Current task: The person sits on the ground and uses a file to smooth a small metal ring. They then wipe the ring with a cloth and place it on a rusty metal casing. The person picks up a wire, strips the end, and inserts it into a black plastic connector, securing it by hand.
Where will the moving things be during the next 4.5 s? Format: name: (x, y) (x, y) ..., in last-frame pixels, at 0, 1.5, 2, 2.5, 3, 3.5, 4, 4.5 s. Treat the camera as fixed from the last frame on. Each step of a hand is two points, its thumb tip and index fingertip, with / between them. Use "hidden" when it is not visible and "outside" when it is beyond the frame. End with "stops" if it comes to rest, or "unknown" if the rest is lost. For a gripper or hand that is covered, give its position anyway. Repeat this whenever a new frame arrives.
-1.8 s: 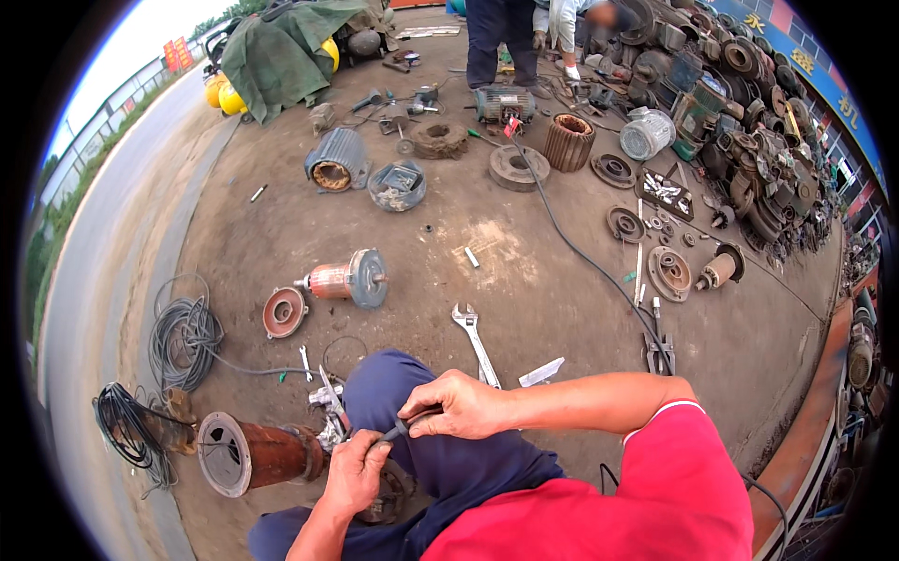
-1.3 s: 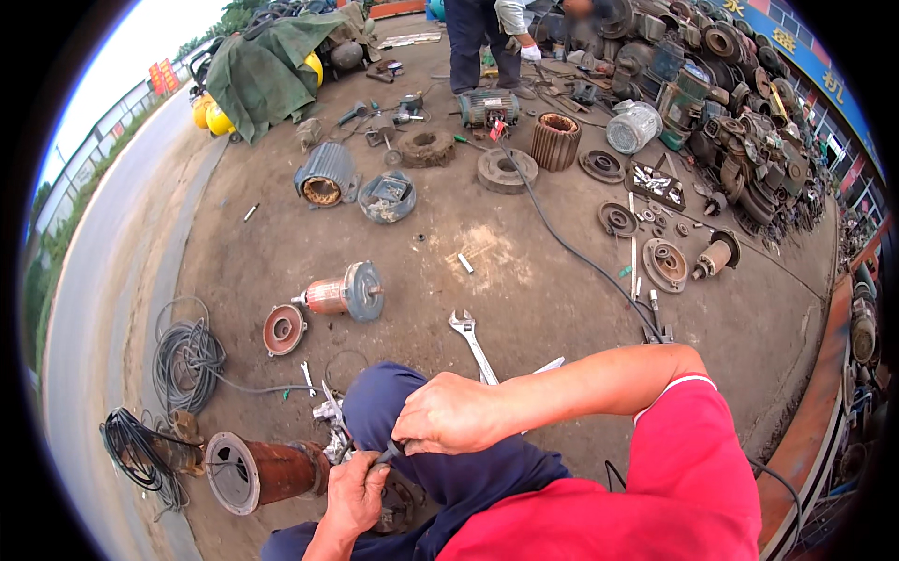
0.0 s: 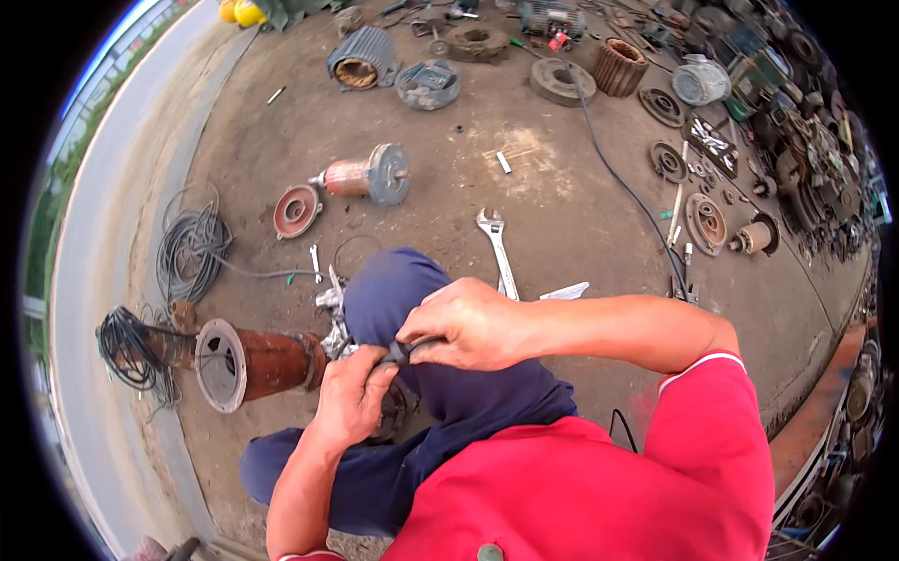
black cable with rubber grommet and stripped wires: (398, 353) (391, 374) (359, 380) (318, 386) (365, 329) (366, 351) (342, 336) (244, 329)
left hand: (392, 370)/(388, 363) (392, 392)/(377, 380) (316, 301)/(313, 262) (244, 322)/(263, 302) (340, 369)/(345, 360) (355, 389)/(349, 385) (341, 361)/(338, 363) (250, 354)/(272, 349)
right hand: (421, 362)/(410, 344) (422, 377)/(393, 361) (400, 390)/(397, 375) (422, 457)/(412, 432) (381, 338)/(358, 322) (380, 360)/(359, 342) (360, 333)/(345, 320) (294, 250)/(286, 228)

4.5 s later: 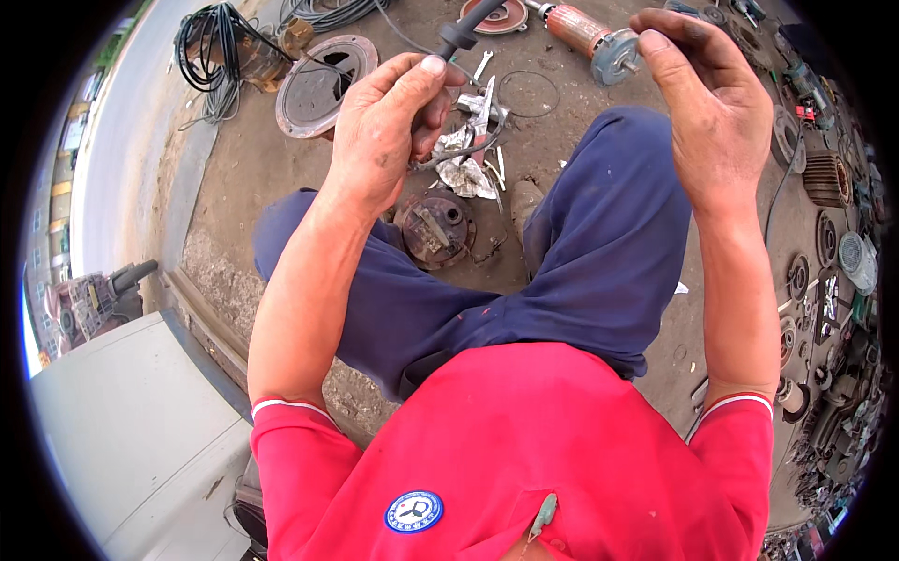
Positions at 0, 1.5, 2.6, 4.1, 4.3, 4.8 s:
black cable with rubber grommet and stripped wires: (457, 36) (472, 119) (492, 174) (449, 82) (381, 42) (539, 3)
left hand: (440, 65)/(464, 84) (467, 137)/(481, 135) (474, 196)/(474, 181) (414, 142)/(405, 139) (404, 109)/(404, 113) (385, 122)/(387, 108)
right hand: (658, 28)/(650, 4) (498, 56)/(489, 71) (531, 194)/(528, 160) (644, 73)/(668, 25) (526, 166)/(534, 99) (428, 59)/(428, 76)

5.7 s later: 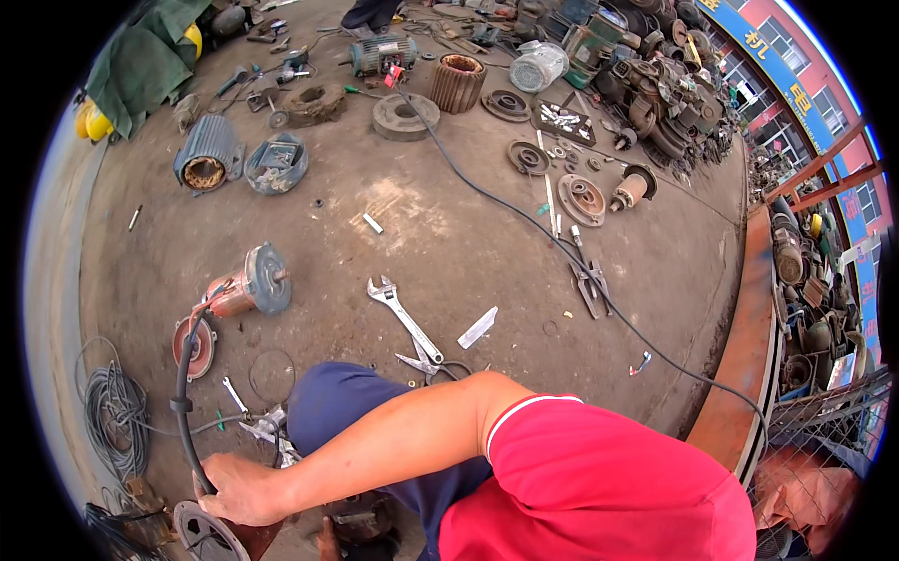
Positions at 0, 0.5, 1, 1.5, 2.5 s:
black cable with rubber grommet and stripped wires: (181, 405) (206, 382) (199, 383) (221, 334) (258, 509)
rusty round pump cap with handle: (362, 520) (369, 502) (380, 510) (390, 544) outside
left hand: (328, 517)/(337, 520) (331, 496)/(340, 499) (342, 494)/(350, 495) (352, 514)/(362, 527) outside
right hand: (213, 500)/(219, 494) (212, 484)/(222, 487) (211, 479)/(220, 483) (217, 435)/(221, 439) (271, 519)/(261, 507)

